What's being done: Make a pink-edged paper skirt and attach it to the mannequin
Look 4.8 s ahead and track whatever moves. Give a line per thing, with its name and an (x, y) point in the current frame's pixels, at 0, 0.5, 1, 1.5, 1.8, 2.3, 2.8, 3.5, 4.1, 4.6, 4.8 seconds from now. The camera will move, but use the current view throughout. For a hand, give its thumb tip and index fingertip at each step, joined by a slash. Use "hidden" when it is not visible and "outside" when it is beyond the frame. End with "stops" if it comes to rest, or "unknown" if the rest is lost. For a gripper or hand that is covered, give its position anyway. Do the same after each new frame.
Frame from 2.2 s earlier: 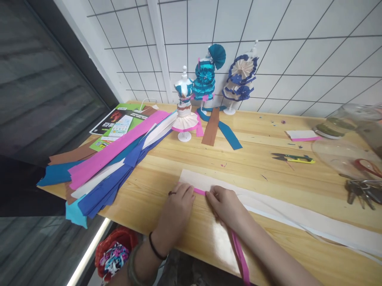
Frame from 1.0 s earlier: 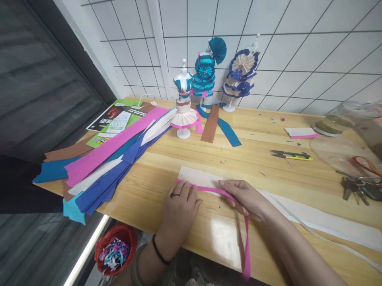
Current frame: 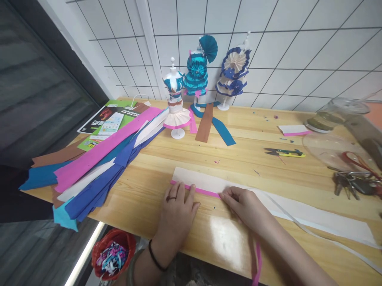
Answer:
narrow pink paper strip: (215, 195) (214, 195) (214, 195) (216, 195) (216, 195) (223, 197) (234, 204) stops
white tape backing strip: (307, 230) (307, 230) (307, 230) (307, 230) (307, 230) (307, 230) (230, 195) (273, 208) (311, 223) (335, 228) (325, 218)
left hand: (196, 202)/(195, 186) (197, 203)/(196, 187) (202, 208)/(198, 188) (197, 203)/(191, 188) (189, 198)/(185, 187) (215, 208)/(220, 198) (210, 210)/(218, 198) stops
right hand: (221, 194)/(229, 207) (221, 194)/(229, 206) (221, 194)/(228, 205) (223, 195)/(228, 204) (224, 195)/(228, 204) (226, 194)/(231, 205) (240, 192)/(238, 201) (273, 207)/(274, 217) (310, 223)/(306, 228) (346, 232)/(342, 223) (348, 232)/(325, 213)

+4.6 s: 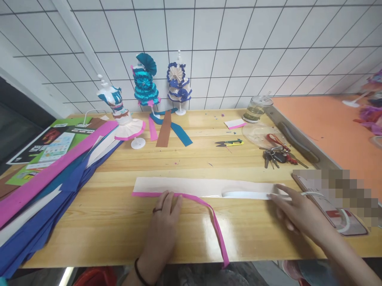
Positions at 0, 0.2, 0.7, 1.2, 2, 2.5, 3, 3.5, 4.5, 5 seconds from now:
narrow pink paper strip: (195, 199) (194, 199) (195, 201) (197, 198) (199, 196) (198, 196) (201, 194) (212, 195) (215, 195) (215, 195)
white tape backing strip: (269, 195) (253, 189) (261, 192) (261, 192) (261, 192) (261, 192) (261, 192) (250, 192) (251, 195) (274, 195)
left hand: (171, 212)/(180, 198) (171, 211)/(181, 198) (172, 210)/(181, 197) (171, 210)/(180, 196) (172, 210)/(180, 196) (176, 210)/(177, 192) (192, 206)/(191, 195) (212, 210)/(217, 200) (208, 208)/(219, 197) (205, 208)/(218, 199)
right hand: (272, 195)/(272, 189) (263, 196)/(256, 185) (203, 200)/(200, 194) (217, 195)/(224, 207) (221, 193)/(227, 204) (221, 194)/(227, 203) (222, 194)/(228, 204) (232, 199)/(236, 214) (246, 196)/(245, 204) (279, 194)/(277, 200)

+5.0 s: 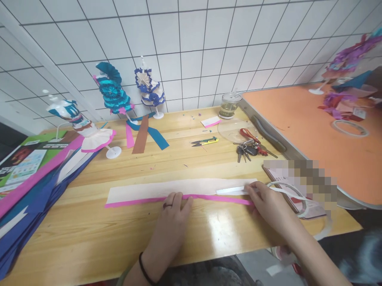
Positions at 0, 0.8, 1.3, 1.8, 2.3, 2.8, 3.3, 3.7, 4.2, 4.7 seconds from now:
narrow pink paper strip: (189, 196) (191, 196) (190, 196) (189, 197) (190, 197) (194, 197) (177, 199) (182, 198) stops
white tape backing strip: (239, 190) (256, 215) (275, 244) stops
left hand: (178, 212)/(191, 201) (178, 212)/(191, 200) (179, 211)/(192, 200) (180, 210)/(191, 200) (182, 209)/(191, 205) (191, 201)/(192, 199) (206, 196)/(207, 199) (219, 199)/(216, 199) (219, 190)/(221, 193) (218, 189)/(219, 189)

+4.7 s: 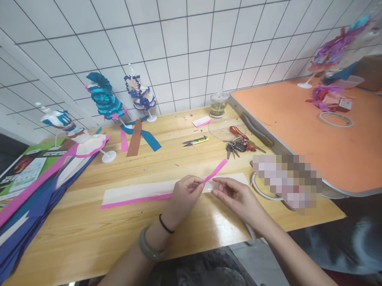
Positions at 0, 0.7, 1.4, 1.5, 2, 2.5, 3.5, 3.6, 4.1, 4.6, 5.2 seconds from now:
narrow pink paper strip: (169, 195) (183, 199) (201, 200) (202, 200) (197, 199) (196, 197) (198, 196) (208, 194) (208, 193) (207, 194) (170, 199)
white tape backing strip: (251, 232) (251, 232) (219, 197) (219, 196) (225, 200) (219, 199) hidden hidden hidden hidden hidden
left hand: (204, 186)/(206, 186) (211, 189)/(211, 177) (227, 186)/(229, 182) (226, 184)/(230, 186) (226, 196)/(229, 198) (224, 195)/(232, 195) (209, 190)/(207, 182) (208, 194)/(206, 189) (206, 192)/(203, 195) (206, 192)/(204, 191) (216, 191)/(206, 184)
right hand: (215, 189)/(213, 183) (212, 205)/(217, 210) (222, 216)/(213, 214) (221, 218)/(212, 213) (225, 219)/(215, 214) (220, 216)/(211, 211) (221, 193)/(217, 193) (221, 193)/(217, 193) (220, 191)/(218, 193) (221, 191)/(218, 194) (223, 190)/(220, 190)

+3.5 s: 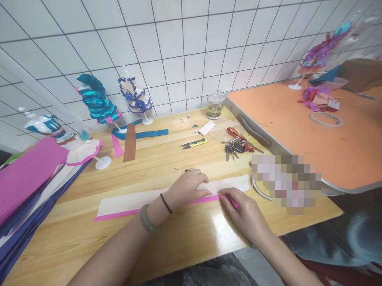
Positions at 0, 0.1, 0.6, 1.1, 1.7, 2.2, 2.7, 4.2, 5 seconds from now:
narrow pink paper strip: (200, 200) (210, 198) (210, 197) (209, 198) (170, 205) (171, 204) (173, 204) (176, 202) (178, 202)
white tape backing strip: hidden hidden hidden hidden hidden (233, 207) (252, 190) (269, 186) hidden
left hand: (211, 194)/(208, 185) (211, 198)/(207, 193) (208, 197)/(205, 200) (207, 196)/(206, 195) (218, 194)/(207, 187) (226, 193)/(208, 186) (227, 192)/(207, 186) (237, 197)/(235, 192) (231, 203)/(229, 198)
right hand: (223, 196)/(219, 197) (223, 196)/(219, 197) (223, 195)/(220, 196) (223, 194)/(220, 197) (225, 193)/(222, 193) (233, 203)/(234, 189) (253, 193)/(252, 178) (280, 185)/(275, 179) (245, 188)/(238, 188)

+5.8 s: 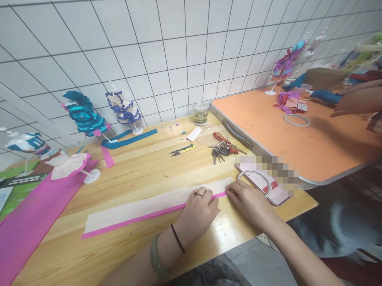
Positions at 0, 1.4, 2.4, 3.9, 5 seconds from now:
left hand: (218, 214)/(216, 205) (234, 219)/(229, 197) (183, 202)/(185, 191) (173, 237)/(172, 211) (172, 236)/(172, 212)
right hand: (231, 190)/(229, 195) (249, 188)/(242, 186) (252, 186)/(248, 180) (209, 217)/(201, 204) (214, 217)/(213, 200)

